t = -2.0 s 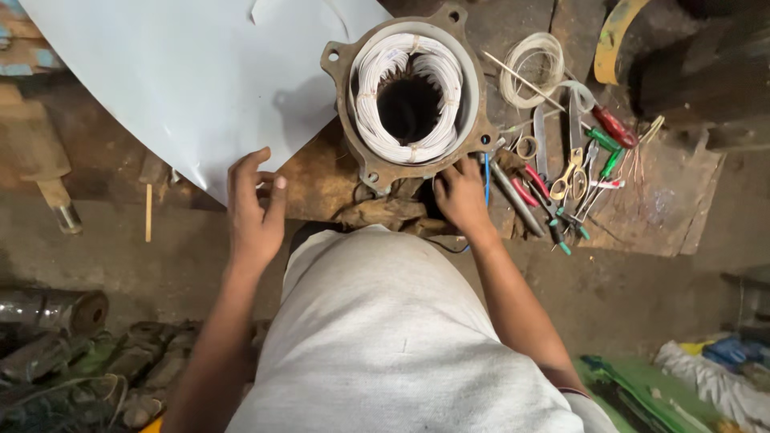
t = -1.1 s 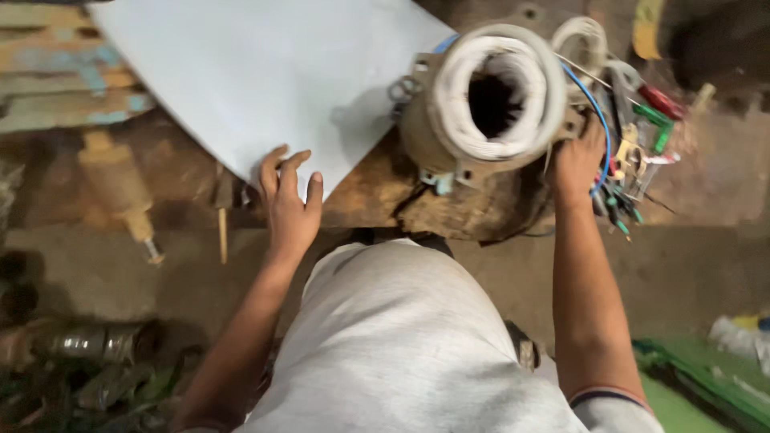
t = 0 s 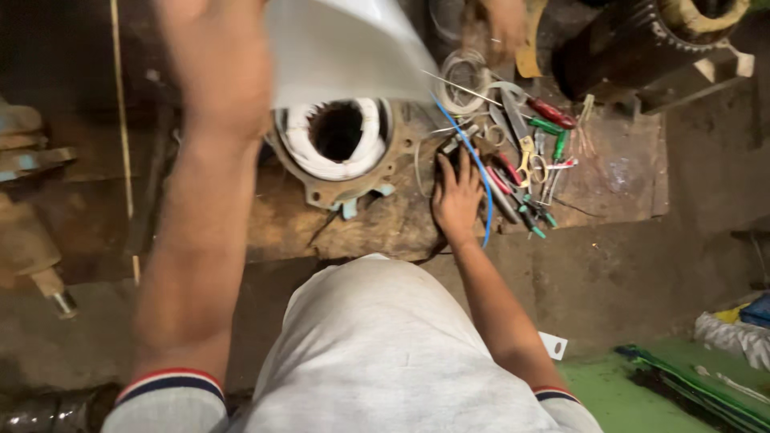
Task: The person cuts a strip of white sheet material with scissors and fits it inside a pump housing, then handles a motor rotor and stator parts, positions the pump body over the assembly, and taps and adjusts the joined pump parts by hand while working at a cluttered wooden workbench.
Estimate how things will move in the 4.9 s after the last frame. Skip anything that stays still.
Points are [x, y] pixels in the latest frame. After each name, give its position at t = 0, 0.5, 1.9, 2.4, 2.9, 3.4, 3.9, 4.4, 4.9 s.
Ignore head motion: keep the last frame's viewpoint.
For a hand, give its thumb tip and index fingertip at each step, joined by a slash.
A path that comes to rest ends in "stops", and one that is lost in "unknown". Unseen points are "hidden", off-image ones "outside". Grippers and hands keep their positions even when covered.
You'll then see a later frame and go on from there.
white plastic sheet: [343, 51] [656, 115] [523, 106] stops
pump housing with white windings: [337, 144] [337, 144] [337, 144] [337, 144] [343, 112] [337, 133] [322, 153] [311, 151] [311, 151]
dirty brown rag: [379, 229] [379, 229] [379, 229] [379, 229] [379, 229] [379, 229] [388, 222] [476, 190] [536, 150]
curled dark sandpaper sheet: hidden [219, 167] [196, 105] [186, 140] stops
left hand: outside [621, 79]/[676, 22] [206, 141]/[145, 113] [230, 163]/[199, 137] [402, 174]/[356, 152] [389, 177]/[345, 160] [306, 214]/[285, 152] [252, 254]/[203, 220] [278, 249]/[258, 223]
right hand: [437, 180]/[440, 150] [437, 187]/[450, 167] [435, 180]/[442, 159] [435, 178]/[440, 159] [433, 177]/[439, 157] [438, 182]/[442, 160] [386, 224]/[382, 195] [523, 184]/[518, 177] [433, 183]/[428, 164]

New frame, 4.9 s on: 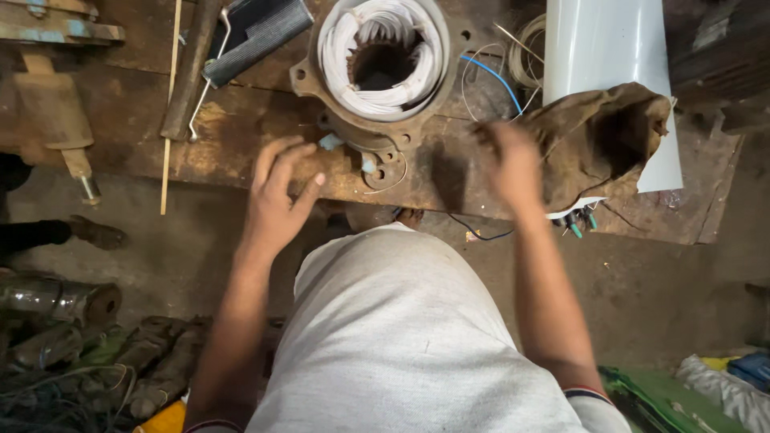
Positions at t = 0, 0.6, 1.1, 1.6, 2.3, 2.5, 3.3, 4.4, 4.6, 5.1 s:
thick rusty metal washer: [379, 176] [379, 181] [425, 179] [448, 181] [456, 186] [465, 194] [471, 206] [220, 103] [224, 105] [232, 105]
rusty metal washer: [385, 155] [411, 172] [433, 187] [449, 199] [474, 206] [485, 219] [499, 211] [463, 169] stops
left hand: [321, 178]/[308, 147] [290, 178]/[282, 156] [276, 166]/[276, 145] [294, 174]/[291, 155] [448, 191]/[453, 177] [460, 210]/[461, 181] [466, 225]/[457, 203] [216, 127]/[208, 107] [203, 125]/[211, 109] [224, 121]/[215, 107]
right hand: [483, 151]/[484, 130] [381, 200]/[375, 177] [415, 193]/[448, 169] [469, 187]/[455, 181] [455, 213]/[488, 173] [468, 223]/[489, 177] [487, 213]/[493, 193] [454, 158]/[461, 160] stops

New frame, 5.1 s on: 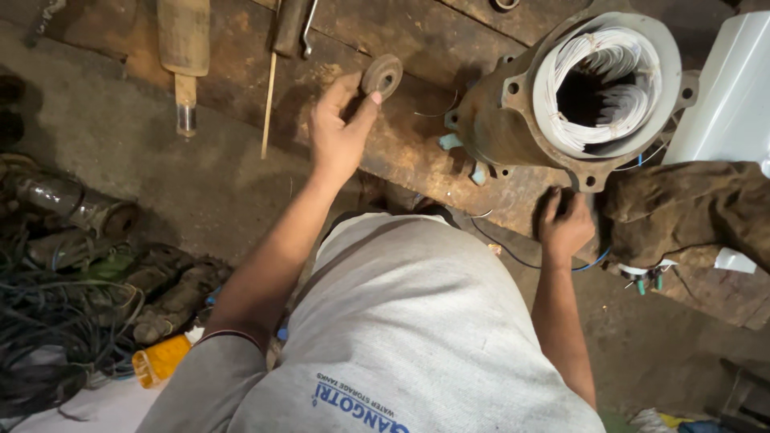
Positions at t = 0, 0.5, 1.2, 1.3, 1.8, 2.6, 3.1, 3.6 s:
thick rusty metal washer: [383, 78] [395, 88] [396, 72] hidden hidden hidden hidden hidden
rusty metal washer: [563, 200] [566, 201] [564, 201] [560, 207] [561, 208] [556, 206] [343, 148] hidden
left hand: [378, 95]/[371, 77] [383, 100]/[374, 84] [408, 70]/[405, 60] [397, 113]/[400, 106] [385, 102]/[388, 96] [273, 118]/[268, 112] [98, 1]/outside unknown
right hand: [557, 188]/[563, 195] [557, 187]/[567, 201] [555, 186]/[564, 208] [555, 187]/[565, 206] [553, 193]/[565, 208] [545, 194]/[545, 194] [348, 136]/[332, 137] [210, 141]/[213, 136]

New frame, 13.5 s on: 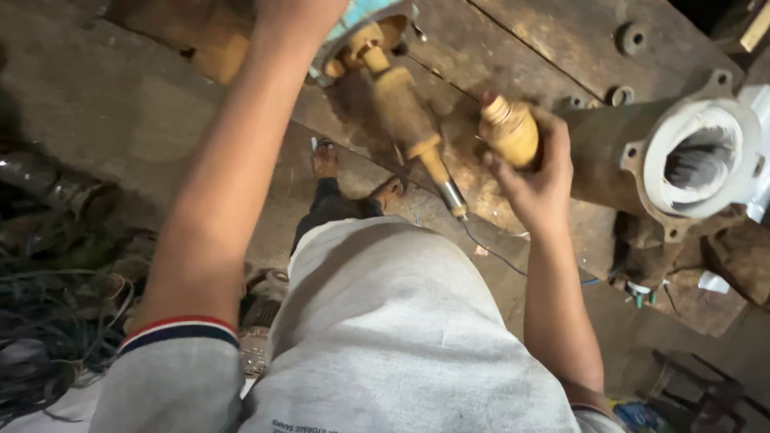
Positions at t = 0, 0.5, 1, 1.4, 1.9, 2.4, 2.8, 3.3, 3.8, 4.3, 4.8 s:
small yellowish oil bottle: [511, 132] [501, 192] [498, 203] [505, 202] [515, 225] [574, 251] [540, 233] [495, 206] [522, 220] [535, 247] [534, 236]
right hand: [487, 154]/[524, 113] [522, 218]/[511, 180] [520, 211]/[505, 191] [522, 212]/[507, 188] [531, 241]/[540, 214] [553, 260]/[597, 242] [536, 248]/[566, 225] [516, 223]/[507, 197] [526, 242]/[543, 213] [523, 259]/[557, 239] [529, 252]/[556, 227]

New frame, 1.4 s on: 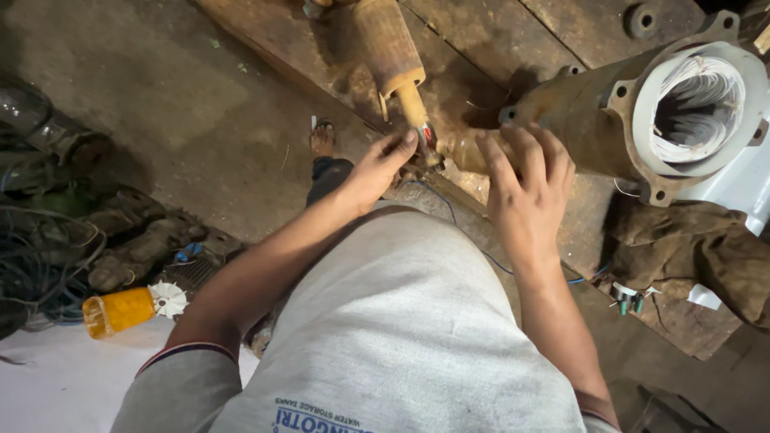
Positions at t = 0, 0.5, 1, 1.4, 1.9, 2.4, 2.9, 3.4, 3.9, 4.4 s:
small yellowish oil bottle: [481, 150] [492, 184] [554, 226] [518, 196] [470, 155] [497, 173] [511, 210] [512, 202] [517, 193] [476, 141]
left hand: [411, 139]/[424, 147] [410, 140]/[423, 145] [411, 133]/[423, 134] [410, 141]/[419, 140] [416, 143]/[429, 149] [421, 145]/[437, 147] [426, 153]/[438, 151] [428, 146]/[433, 143] [432, 146]/[437, 142] [408, 135]/[422, 130]
right hand: [499, 166]/[483, 131] [508, 205]/[518, 169] [532, 236]/[580, 217] [512, 216]/[545, 186] [492, 177]/[482, 142] [501, 201]/[519, 160] [498, 225]/[534, 200] [505, 221]/[535, 190] [513, 211]/[539, 174] [502, 146]/[483, 120]

